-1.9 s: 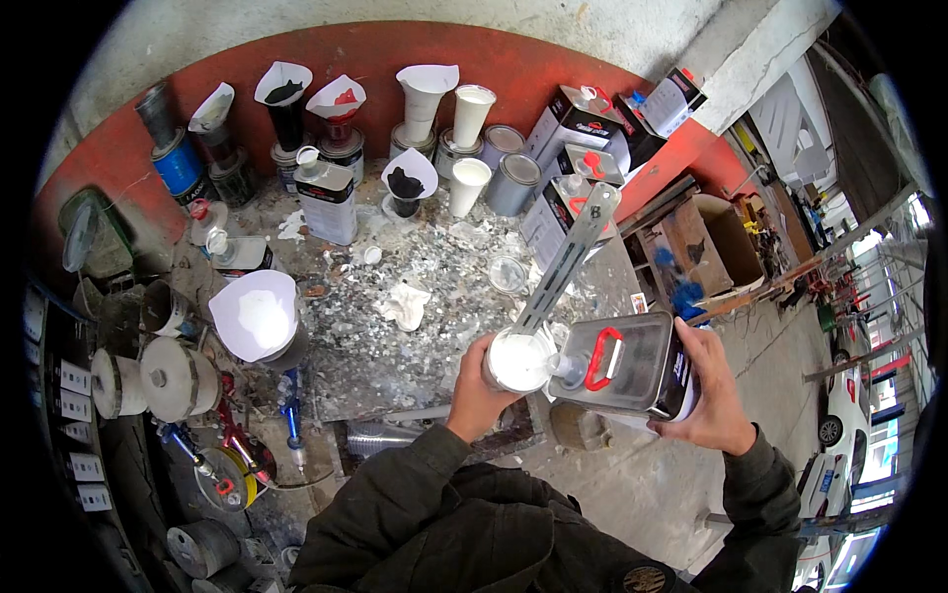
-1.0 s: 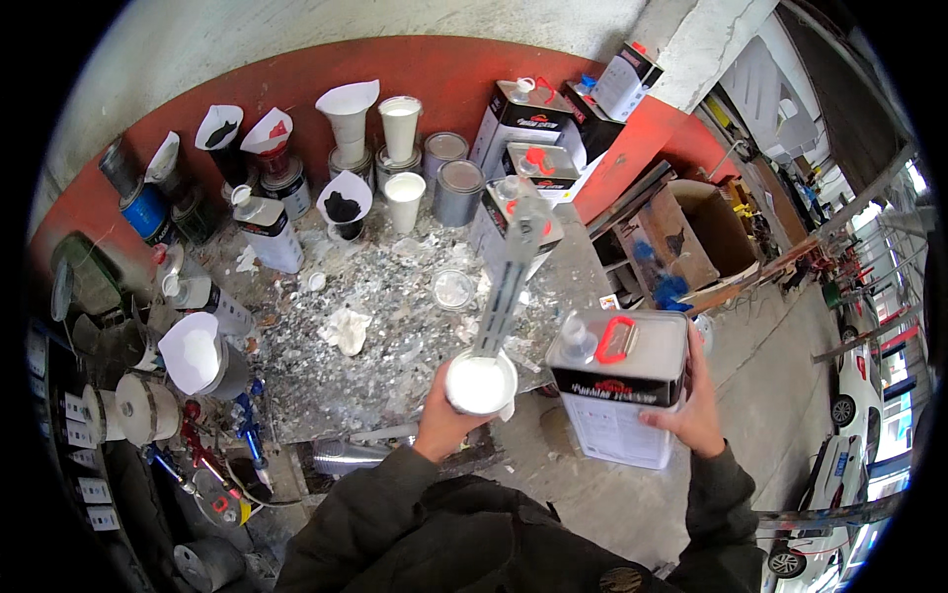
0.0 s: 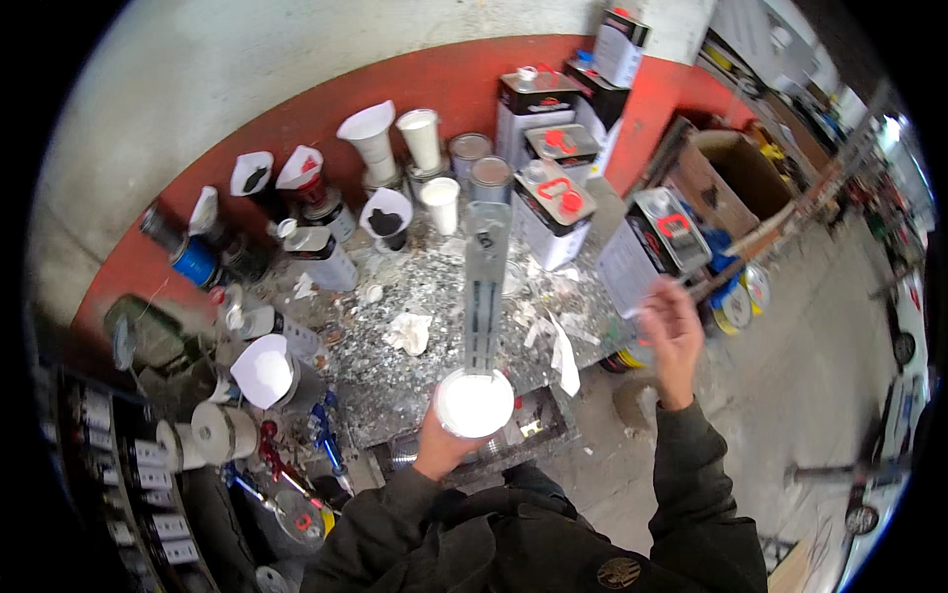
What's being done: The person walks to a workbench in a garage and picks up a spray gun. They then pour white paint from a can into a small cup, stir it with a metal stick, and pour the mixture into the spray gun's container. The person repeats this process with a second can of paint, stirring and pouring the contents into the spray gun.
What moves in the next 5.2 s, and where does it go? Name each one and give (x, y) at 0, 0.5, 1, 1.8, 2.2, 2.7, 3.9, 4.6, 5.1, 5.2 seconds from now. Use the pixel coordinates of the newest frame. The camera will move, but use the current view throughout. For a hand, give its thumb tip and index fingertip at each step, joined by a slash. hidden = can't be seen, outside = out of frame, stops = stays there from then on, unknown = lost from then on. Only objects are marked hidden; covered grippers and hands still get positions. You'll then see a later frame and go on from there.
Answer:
plastic mixing cup with white paint: (474, 403) (514, 462) (533, 447) (563, 430) (548, 430) (498, 424) (207, 356) (206, 351) (216, 347) (220, 350)
flat slotted metal stirring stick: (483, 294) (598, 428) (605, 483) (670, 445) (629, 399) (529, 420) (207, 264) (262, 303) (270, 297) (270, 297)
left hand: (500, 434)/(469, 381) (508, 496)/(515, 431) (539, 484)/(529, 420) (573, 461)/(552, 405) (550, 468)/(541, 403) (492, 467)/(494, 389) (225, 393)/(203, 336) (224, 387)/(201, 332) (228, 385)/(209, 330) (229, 385)/(211, 330)
right hand: (639, 318)/(669, 280) (531, 461)/(584, 455) (556, 500)/(552, 471) (634, 450)/(636, 425) (583, 417)/(584, 393) (487, 455)/(484, 427) (196, 243)/(205, 208) (251, 306)/(251, 256) (255, 307)/(248, 272) (257, 305)/(253, 272)

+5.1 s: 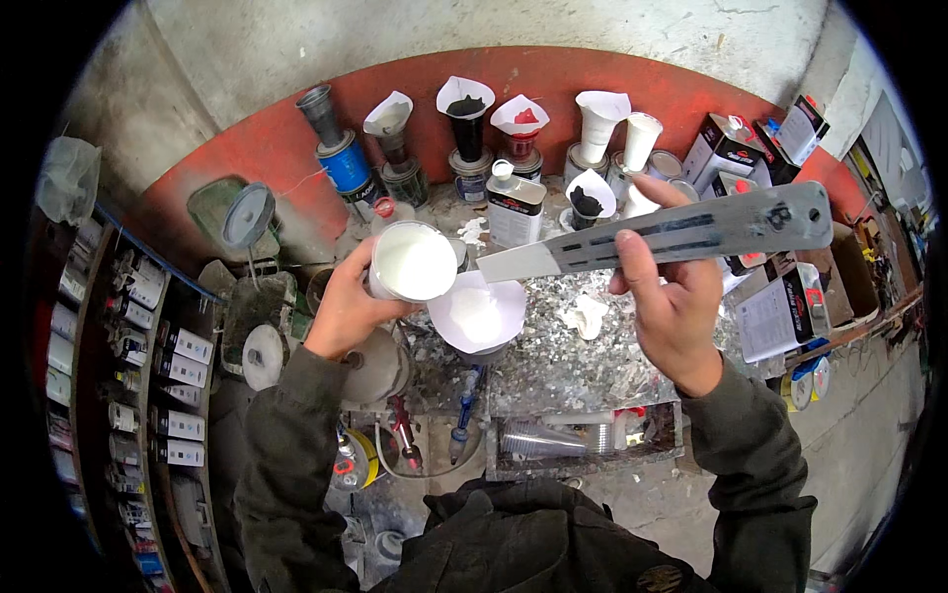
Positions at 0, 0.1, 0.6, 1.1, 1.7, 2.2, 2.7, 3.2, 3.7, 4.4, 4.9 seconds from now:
plastic mixing cup with white paint: (412, 262) (416, 267) (419, 273) (418, 275) (421, 274) (419, 278) (419, 279) (421, 275) (421, 274) (421, 266) (435, 259)
flat slotted metal stirring stick: (655, 240) (660, 241) (652, 244) (645, 247) (636, 255) (628, 268) (646, 272) (654, 284) (666, 297) (670, 323) (687, 321)
left hand: (414, 312)/(406, 240) (415, 311)/(408, 240) (408, 314)/(407, 242) (402, 310)/(409, 241) (405, 308)/(413, 239) (409, 312)/(415, 243) (403, 312)/(413, 245) (400, 307)/(417, 244) (400, 302)/(420, 242) (411, 284)/(456, 261) (426, 278)/(476, 265)
right hand: (621, 241)/(623, 202) (633, 241)/(636, 205) (624, 248)/(627, 221) (615, 252)/(620, 214) (606, 264)/(609, 212) (596, 280)/(598, 240) (602, 285)/(606, 255) (605, 289)/(613, 271) (614, 293)/(623, 242) (601, 317)/(618, 267) (616, 313)/(642, 262)

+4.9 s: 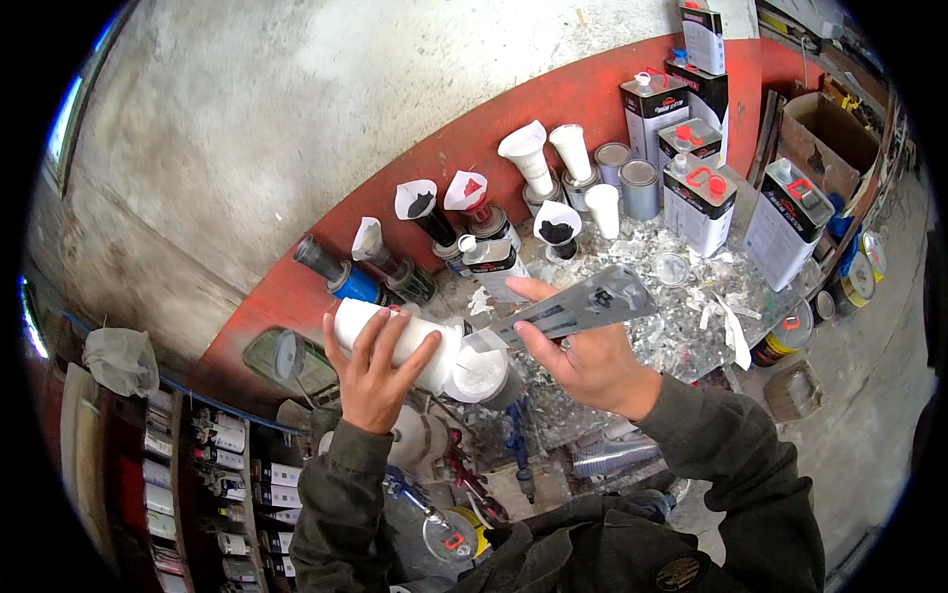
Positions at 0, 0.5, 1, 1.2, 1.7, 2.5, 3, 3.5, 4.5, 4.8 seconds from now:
plastic mixing cup with white paint: (403, 344) (402, 338) (408, 343) (422, 349) (402, 387) (654, 257) (662, 226) stops
flat slotted metal stirring stick: (560, 314) (559, 307) (554, 308) (556, 306) (592, 294) (693, 193) (687, 175) stops
left hand: (410, 358)/(435, 337) (410, 353)/(435, 331) (414, 359)/(437, 334) (419, 379)/(417, 324) (441, 430)/(414, 385) (662, 293)/(635, 258) (675, 254)/(649, 229) (670, 262)/(635, 236) (617, 437)/(584, 410) (598, 450)/(569, 427)
right hand: (523, 331)/(514, 285) (525, 325)/(514, 282) (520, 324)/(509, 282) (526, 324)/(517, 283) (599, 289)/(608, 260) (698, 202)/(693, 196) (695, 171)/(694, 169) (729, 152)/(734, 147) (684, 253)/(590, 155) (558, 311)/(559, 294)

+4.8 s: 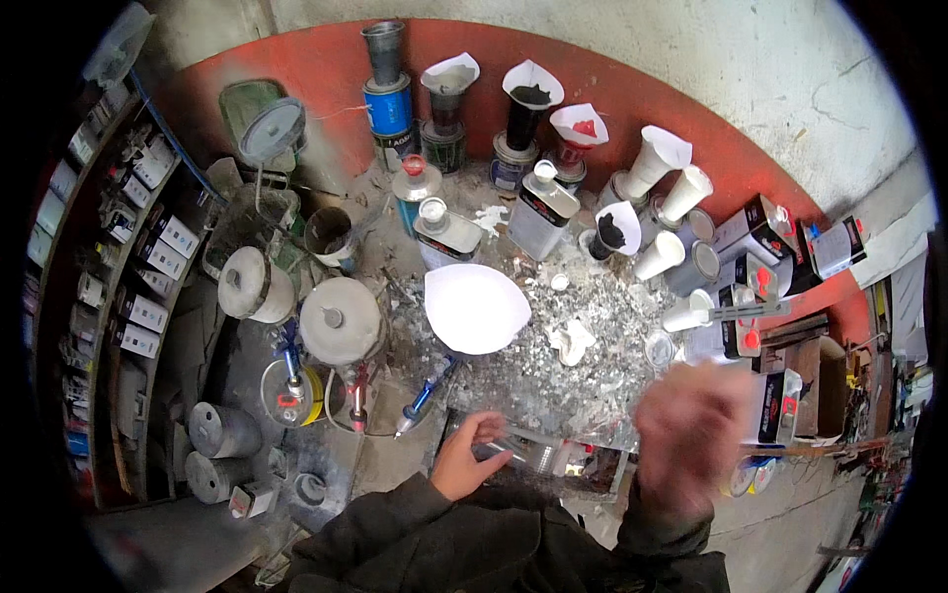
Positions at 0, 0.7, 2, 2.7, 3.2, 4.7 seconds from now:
white paper cone paint strainer: (476, 308) (477, 305) hidden (532, 205) (505, 247) (474, 296)
left hand: (508, 456)/(497, 415) (481, 444)/(477, 424) (474, 434)/(469, 417) (474, 433)/(469, 415) (477, 432)/(473, 414) (471, 437)/(468, 420)
right hand: (705, 421)/(707, 396) (528, 332)/(529, 317) unknown

